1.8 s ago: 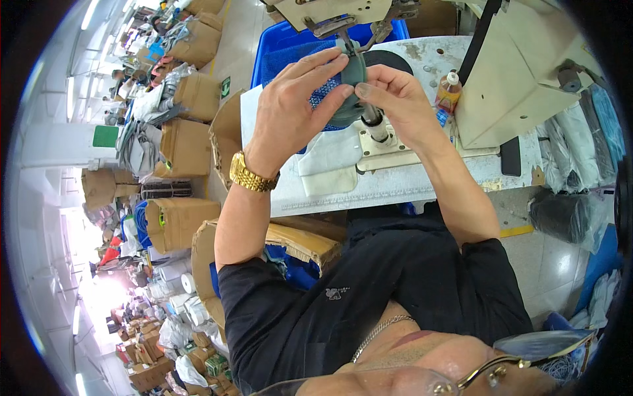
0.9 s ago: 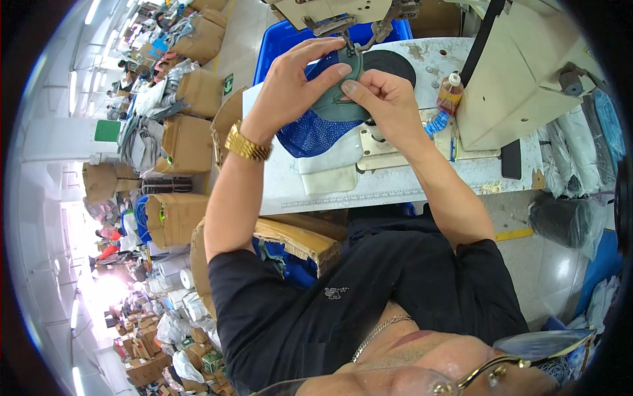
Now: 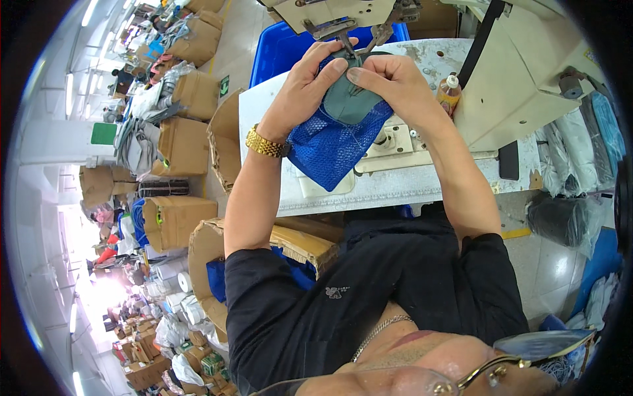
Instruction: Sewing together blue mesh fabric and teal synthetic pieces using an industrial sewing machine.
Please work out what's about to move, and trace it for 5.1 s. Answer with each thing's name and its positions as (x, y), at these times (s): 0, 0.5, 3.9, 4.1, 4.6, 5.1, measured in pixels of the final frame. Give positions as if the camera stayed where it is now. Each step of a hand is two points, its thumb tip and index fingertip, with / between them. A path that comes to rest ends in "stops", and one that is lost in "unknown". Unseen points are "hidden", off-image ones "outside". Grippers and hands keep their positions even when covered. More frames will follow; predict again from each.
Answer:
blue mesh pouch with teal top: (338, 129) (355, 126) (393, 158) (384, 161) (307, 23) (303, 57)
left hand: (345, 65)/(354, 48) (351, 69)/(345, 44) (368, 132)/(371, 119) (371, 131)/(372, 123) (331, 32)/(335, 28) (302, 45)/(307, 42)
right hand: (352, 74)/(359, 89) (363, 69)/(365, 78) unknown

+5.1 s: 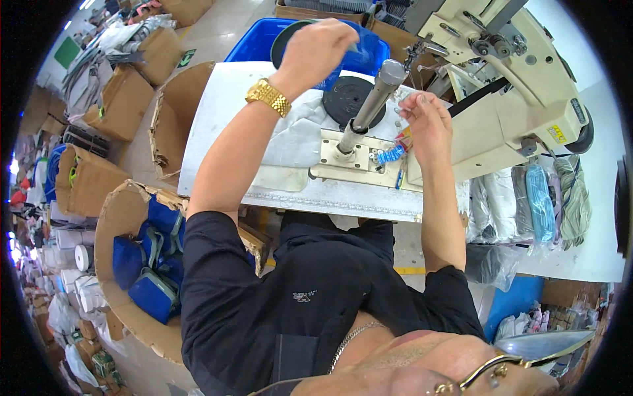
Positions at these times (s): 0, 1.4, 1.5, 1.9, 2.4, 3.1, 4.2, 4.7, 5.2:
blue mesh pouch with teal top: hidden (187, 236) (187, 236) (187, 236) (183, 225) (126, 244) (362, 240) (395, 243) (403, 240)
left hand: (351, 38)/(351, 38) (190, 269)/(189, 269) (200, 267)/(196, 267) (208, 242)/(205, 246) (194, 227)/(202, 228) (126, 259)/(114, 252) (337, 234)/(335, 216) (332, 234)/(336, 222) (328, 231)/(333, 215)
right hand: (421, 98)/(413, 99) outside outside (365, 315)/(348, 313) (396, 241)/(391, 228) (319, 208)/(310, 194) (366, 225)/(360, 199) (358, 224)/(358, 207) (354, 219)/(350, 212)

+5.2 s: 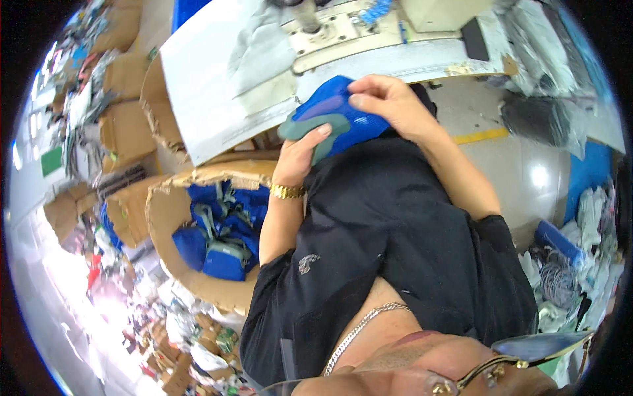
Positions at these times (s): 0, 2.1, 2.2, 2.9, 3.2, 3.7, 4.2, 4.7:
blue mesh pouch with teal top: (333, 117) outside outside outside outside outside outside outside
left hand: (327, 128)/(328, 107) outside outside outside outside outside outside outside
right hand: (351, 101)/(347, 95) outside outside outside outside outside outside outside

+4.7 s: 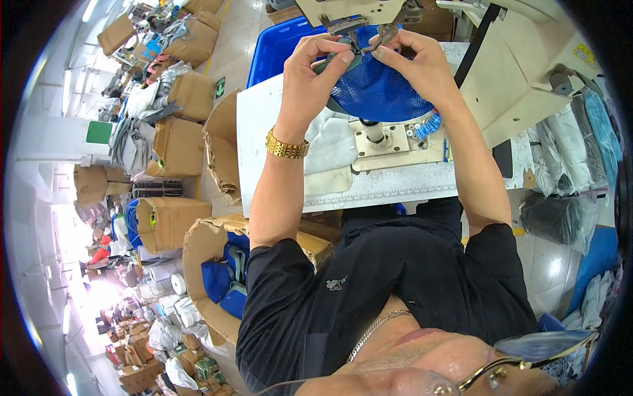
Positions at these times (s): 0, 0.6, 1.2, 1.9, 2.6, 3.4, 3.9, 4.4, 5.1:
blue mesh pouch with teal top: (376, 86) (374, 82) (367, 81) (363, 73) (377, 68) (386, 61) (394, 65) (402, 70) (410, 85)
left hand: (349, 57)/(346, 49) (344, 51)/(338, 46) (345, 57)/(340, 50) (337, 63)/(332, 53) (351, 83)/(359, 73) (356, 84)/(360, 71) (349, 81)/(357, 69) (351, 77)/(352, 63) (350, 76)/(350, 65)
right hand: (375, 53)/(378, 48) (371, 46)/(363, 39) (361, 44)/(353, 36) (391, 100)/(357, 116) (408, 101)/(391, 99) (426, 81)/(413, 71) (423, 95)/(411, 86) (420, 110)/(406, 100) (428, 148)/(399, 133)

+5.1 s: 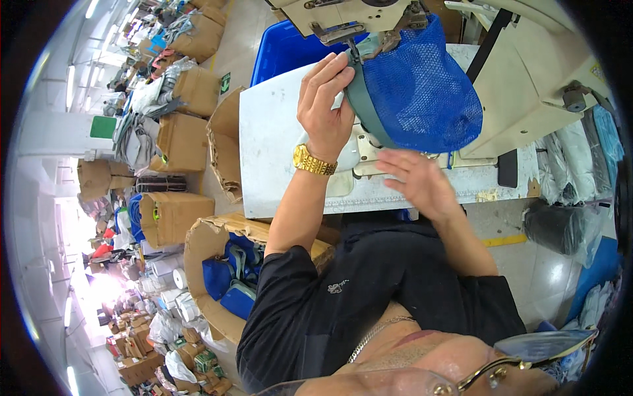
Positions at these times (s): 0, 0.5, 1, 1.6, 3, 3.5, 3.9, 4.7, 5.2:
blue mesh pouch with teal top: (415, 94) (414, 95) (415, 102) (415, 93) (412, 84) (410, 87) (404, 103) (368, 129) (351, 121)
left hand: (353, 81)/(353, 70) (352, 86)/(358, 73) (356, 86)/(357, 72) (355, 85)/(357, 70) (360, 85)/(358, 69) (354, 84)/(361, 74) (354, 91)/(355, 74) (348, 66)/(337, 54) (356, 86)/(345, 44)
right hand: (432, 159)/(403, 141) (446, 133)/(449, 109) (443, 147)/(467, 101) (442, 133)/(465, 88) (435, 96)/(432, 74) (443, 93)/(456, 74) (411, 97)/(406, 91) (385, 118)/(390, 70) (368, 106)/(385, 55)

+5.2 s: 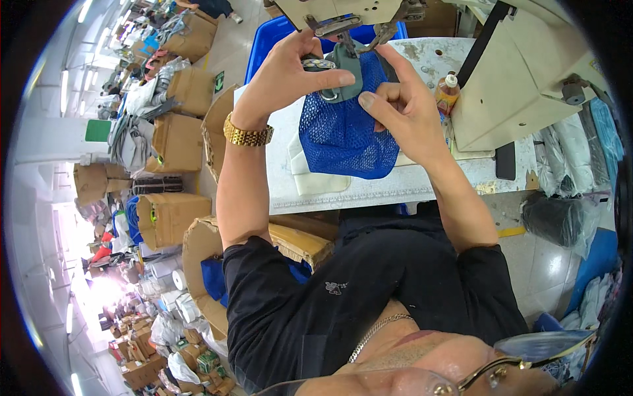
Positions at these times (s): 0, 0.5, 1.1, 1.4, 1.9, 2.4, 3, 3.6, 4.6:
blue mesh pouch with teal top: (346, 117) (344, 114) (344, 112) (349, 111) (357, 109) (371, 91) (368, 90) stops
left hand: (350, 81)/(338, 39) (348, 76)/(342, 34) (342, 70)/(336, 31) (344, 65)/(331, 33) (343, 65)/(338, 40) (343, 73)/(329, 64) (354, 70)/(341, 55) (344, 67)/(341, 56) (338, 59)/(335, 48)
right hand: (363, 101)/(378, 50) (357, 88)/(367, 40) (359, 80)/(365, 38) (361, 72)/(363, 35) (364, 91)/(358, 82) (390, 76)/(371, 64) (366, 70)/(367, 58) (365, 62)/(364, 57) (366, 53)/(355, 41)

